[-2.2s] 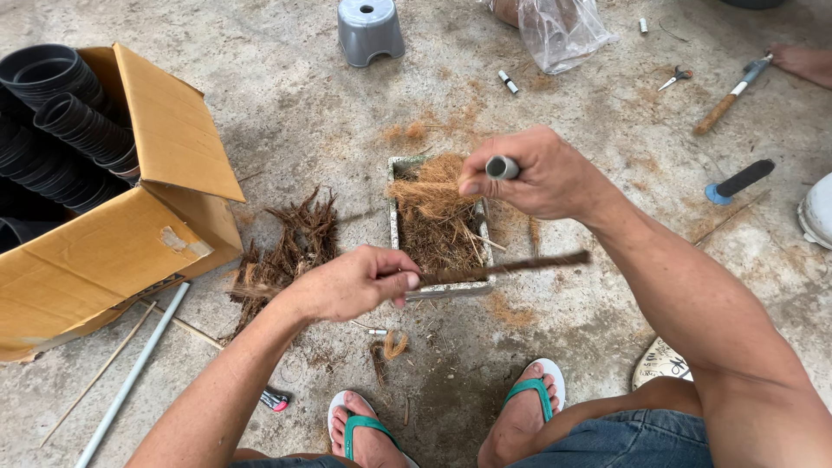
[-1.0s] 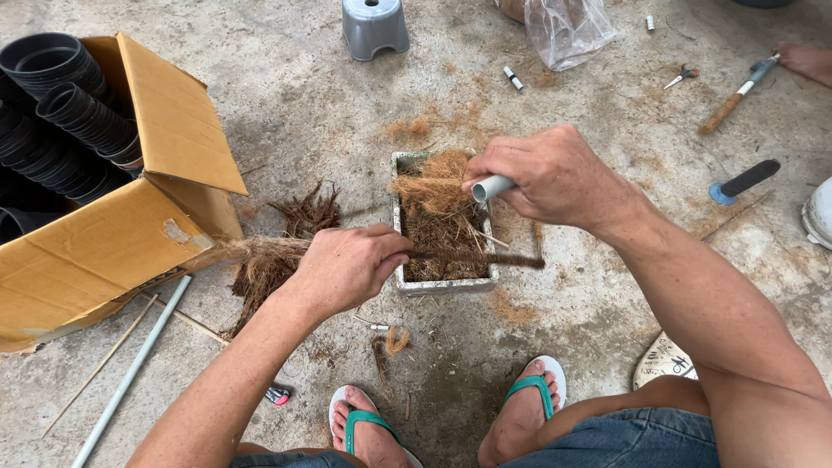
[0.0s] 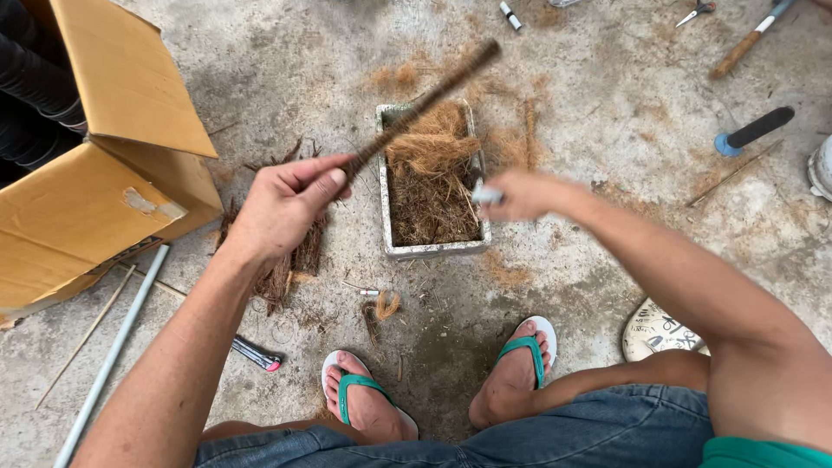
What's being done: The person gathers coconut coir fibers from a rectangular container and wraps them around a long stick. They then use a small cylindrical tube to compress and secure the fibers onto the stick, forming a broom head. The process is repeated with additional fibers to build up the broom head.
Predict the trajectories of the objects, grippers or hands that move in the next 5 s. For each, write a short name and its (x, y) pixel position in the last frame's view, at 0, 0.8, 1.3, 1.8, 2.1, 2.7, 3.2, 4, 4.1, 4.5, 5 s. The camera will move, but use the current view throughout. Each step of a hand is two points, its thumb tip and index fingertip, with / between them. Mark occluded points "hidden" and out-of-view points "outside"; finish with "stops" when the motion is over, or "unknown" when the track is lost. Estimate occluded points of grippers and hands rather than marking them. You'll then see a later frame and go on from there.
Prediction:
long coir-wrapped stick: (364, 156) (360, 147) (387, 136) (377, 116) (418, 138) (485, 187) (456, 148) (432, 120) (433, 123) (438, 128) (441, 133)
short gray tube with black thread: (489, 195) (455, 229) (461, 239) stops
left hand: (341, 181)/(352, 162) (344, 171)/(349, 150) (361, 168)/(364, 146) (352, 162)/(361, 156) (383, 178)/(396, 176) (427, 219)/(441, 206) (411, 202)/(421, 156) (397, 185)/(391, 119) (398, 185)/(394, 123) (399, 189)/(402, 134) (397, 193)/(412, 137)
right hand: (485, 218)/(488, 210) (443, 226)/(443, 208) (404, 177)/(399, 181) (432, 186)/(422, 196) (424, 171)/(430, 179) (427, 155)/(459, 157) (440, 159)/(426, 147) (440, 160)/(438, 147) (436, 158)/(433, 147) (419, 163)/(421, 155) (414, 168)/(410, 158)

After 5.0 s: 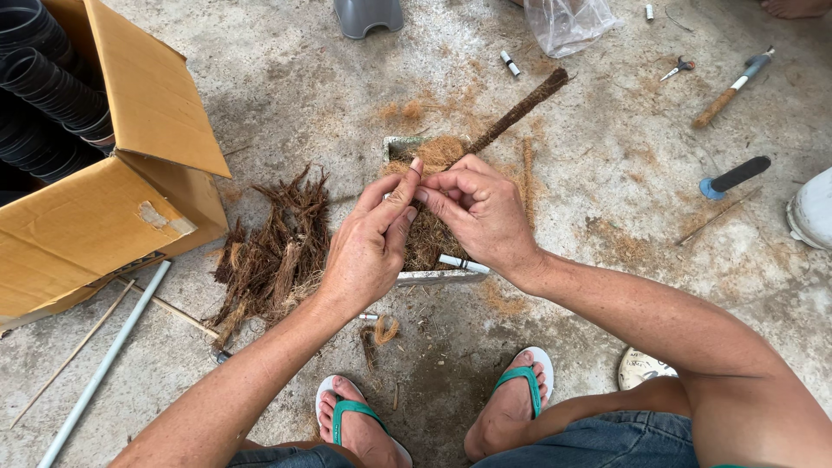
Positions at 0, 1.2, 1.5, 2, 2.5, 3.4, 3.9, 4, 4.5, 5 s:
long coir-wrapped stick: (450, 166) (457, 175) (451, 175) (455, 177) (457, 176) (455, 187) (417, 174) (403, 162) (417, 153) (416, 152)
left hand: (408, 218)/(424, 168) (404, 199)/(411, 199) (404, 200)/(412, 203) (407, 203)/(417, 208) (406, 199)/(419, 213) (395, 188)/(410, 207) (402, 207)/(395, 190) (394, 200)/(385, 185) (401, 197)/(403, 181) (397, 195)/(402, 189)
right hand: (424, 196)/(420, 187) (421, 209)/(421, 192) (419, 215)/(416, 202) (419, 212)/(417, 195) (420, 212)/(418, 197) (426, 218)/(430, 203) (448, 186)/(447, 193) (452, 184)/(452, 191) (422, 207)/(455, 231) (392, 255)/(414, 271)

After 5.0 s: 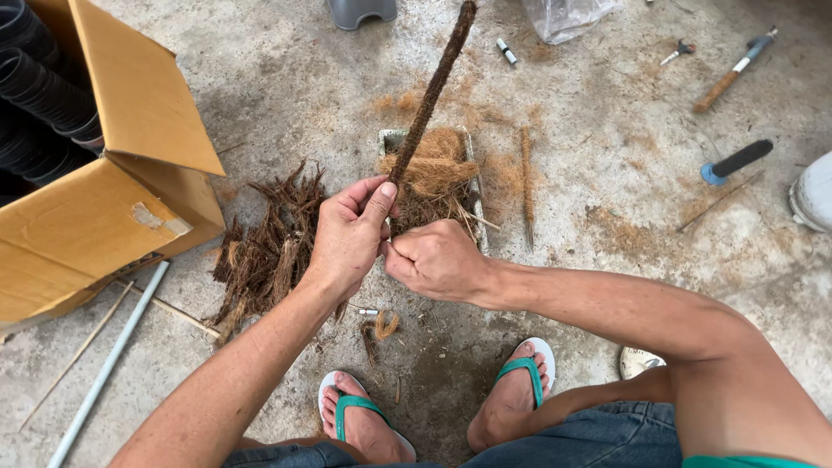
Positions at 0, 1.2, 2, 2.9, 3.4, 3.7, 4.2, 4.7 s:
long coir-wrapped stick: (410, 146) (303, 169) (303, 174) (330, 188) (295, 201) (304, 189) (308, 194) (310, 195)
short gray tube with black thread: (459, 258) (459, 258) (445, 227) (465, 180) (502, 268) (461, 306) (371, 321) (340, 333)
dark brown coir tuft: (369, 339) (369, 339) (369, 339) (369, 339) (369, 339) (369, 339) (369, 339) (387, 308)
small curled orange coir tuft: (386, 325) (386, 325) (386, 325) (386, 325) (386, 325) (386, 325) (386, 325) (405, 308)
left hand: (391, 190)/(396, 184) (309, 187)/(302, 184) (301, 187)/(316, 179) (325, 206)/(341, 201) (289, 206)/(305, 209) (307, 200)/(317, 208) (313, 204)/(322, 215) (312, 206)/(321, 215)
right hand: (388, 252)/(410, 268) (475, 257)/(472, 252) (468, 244)/(461, 240) (476, 198)/(516, 209) (521, 290)/(518, 285) (487, 320)/(488, 314) (407, 330)/(401, 324) (382, 347)/(369, 337)

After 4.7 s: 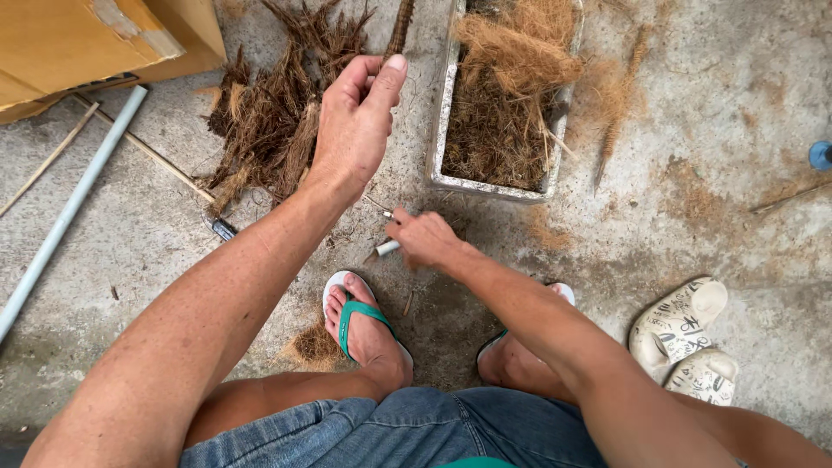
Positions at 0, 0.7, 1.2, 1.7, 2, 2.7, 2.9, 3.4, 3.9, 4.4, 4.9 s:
long coir-wrapped stick: (397, 42) (502, 25) (510, 28) (508, 27) (538, 27) (554, 37) (561, 44) (565, 54) (564, 62) (576, 68) (557, 58)
short gray tube with black thread: (393, 246) (567, 136) (570, 184) (598, 167) (603, 147) (593, 182) (603, 177) (595, 172) (588, 168) (584, 165) (589, 172)
dark brown coir tuft: (433, 223) (524, 170) (521, 177) (526, 172) (541, 180) (531, 192) (534, 203) (520, 200) (511, 203) (511, 210) (522, 203)
small curled orange coir tuft: (450, 232) (550, 216) (569, 253) (602, 309) stops
left hand: (399, 61)/(401, 78) (512, 156)/(494, 95) (514, 135)/(502, 95) (514, 149)/(498, 109) (518, 167)/(512, 126) (496, 124)/(520, 87) (505, 128)/(527, 91) (517, 144)/(519, 89) (512, 155)/(514, 97) (530, 151)/(527, 110) (527, 145)/(520, 103)
right hand: (409, 252)/(397, 238) (525, 162)/(521, 149) (533, 226)/(523, 165) (553, 181)/(543, 162) (555, 156)/(540, 149) (548, 185)/(523, 201) (558, 178)/(528, 194) (543, 174)/(528, 177) (540, 167)/(527, 171) (530, 168)/(537, 177) (542, 174)/(546, 161)

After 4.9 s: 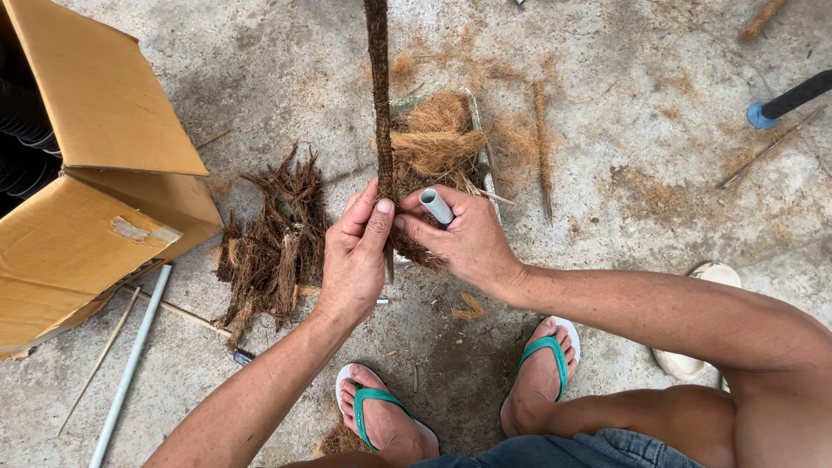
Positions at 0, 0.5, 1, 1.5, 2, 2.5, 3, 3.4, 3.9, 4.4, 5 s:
long coir-wrapped stick: (383, 143) (376, 147) (359, 149) (351, 149) (355, 148) (362, 153) (364, 150) (361, 150) (360, 146) (341, 142) (366, 147)
short gray tube with black thread: (438, 208) (434, 221) (434, 234) (435, 233) (430, 233) (429, 239) (426, 241) (453, 199) (462, 170) (483, 188) (435, 262)
dark brown coir tuft: (411, 247) (416, 248) (416, 244) (415, 243) (411, 236) (413, 240) (410, 238) (399, 248) (383, 250) (361, 246) (380, 259)
left hand: (387, 207)/(381, 178) (390, 209)/(380, 183) (388, 207)/(375, 182) (386, 206)/(385, 183) (389, 209)/(381, 183) (393, 212)/(391, 189) (399, 213)/(410, 204) (387, 210)/(392, 195) (376, 208)/(374, 182) (354, 195)/(332, 166) (373, 198)/(385, 179)
right hand: (403, 223)/(406, 212) (401, 228)/(406, 211) (401, 232)/(408, 201) (403, 233)/(408, 196) (403, 235)/(405, 197) (402, 232)/(400, 198) (404, 234)/(403, 210) (414, 208)/(417, 201) (427, 189)/(430, 198) (444, 212)/(444, 217) (430, 266)/(412, 257)

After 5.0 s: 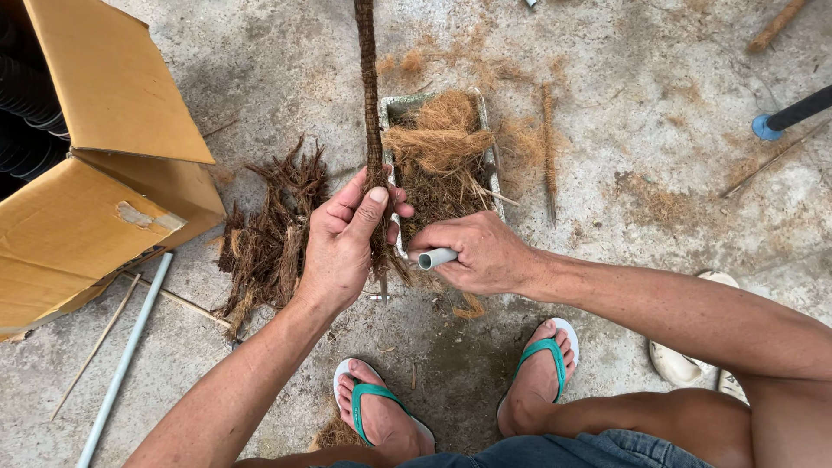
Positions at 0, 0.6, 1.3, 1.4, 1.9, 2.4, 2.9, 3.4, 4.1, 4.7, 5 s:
long coir-wrapped stick: (373, 140) (381, 144) (368, 143) (368, 143) (407, 155) (421, 156) (422, 161) (427, 167) (434, 199) (435, 250) (448, 272)
short gray tube with black thread: (438, 259) (426, 267) (417, 258) (416, 262) (457, 191) (449, 198) (461, 189) (459, 184) (466, 181) (474, 216) (490, 184)
dark brown coir tuft: (383, 254) (390, 254) (385, 259) (384, 261) (397, 288) (404, 287) (399, 287) (405, 294) (386, 307) (369, 327) hidden
left hand: (379, 192)/(391, 174) (386, 197)/(396, 177) (379, 192)/(386, 169) (378, 193)/(381, 168) (402, 206)/(398, 178) (411, 213)/(405, 184) (411, 213)/(406, 185) (417, 219)/(414, 191) (410, 235)/(407, 207) (416, 266)/(419, 237) (426, 286)/(440, 257)
right hand: (433, 263)/(415, 252) (420, 269)/(412, 261) (389, 288)/(406, 259) (389, 288)/(406, 264) (439, 196)/(445, 213) (435, 208)/(437, 220) (444, 198)/(446, 211) (442, 194)/(434, 207) (437, 210)/(464, 200) (461, 244)/(471, 226) (475, 216)/(492, 203)

